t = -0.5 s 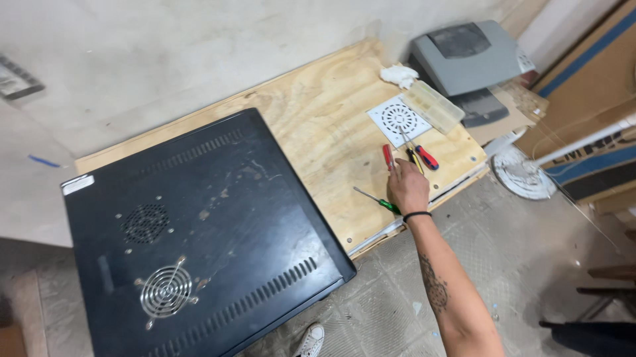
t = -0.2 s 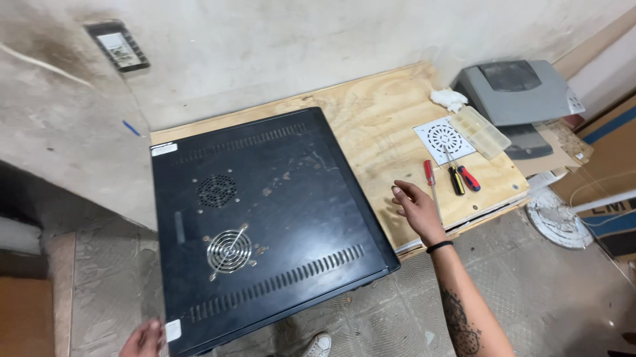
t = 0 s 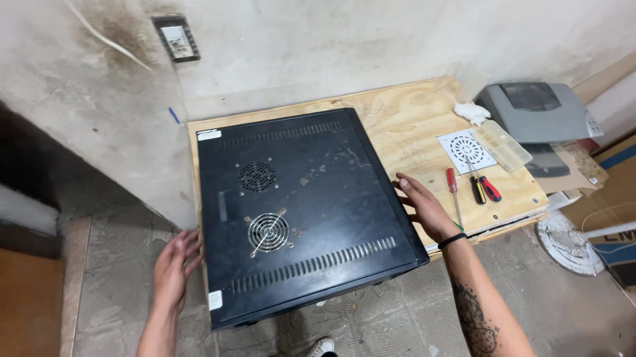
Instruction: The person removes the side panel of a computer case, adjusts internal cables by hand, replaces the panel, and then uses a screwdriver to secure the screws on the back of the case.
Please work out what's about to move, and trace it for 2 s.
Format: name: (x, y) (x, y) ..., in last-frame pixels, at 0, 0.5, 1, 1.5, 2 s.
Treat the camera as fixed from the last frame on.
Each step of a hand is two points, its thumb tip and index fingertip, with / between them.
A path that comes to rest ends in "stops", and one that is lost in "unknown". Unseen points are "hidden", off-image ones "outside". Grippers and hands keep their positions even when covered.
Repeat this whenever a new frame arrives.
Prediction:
black computer case: (303, 213) (299, 204) (316, 146) (323, 153) (329, 164)
left hand: (180, 240)/(187, 231) (217, 162)/(204, 159) (193, 167)/(154, 132) (222, 214)/(175, 182) (247, 235)/(206, 214)
right hand: (402, 180)/(395, 174) (359, 158)/(365, 145) (392, 139)/(410, 87) (396, 171)/(415, 122) (402, 176)/(422, 143)

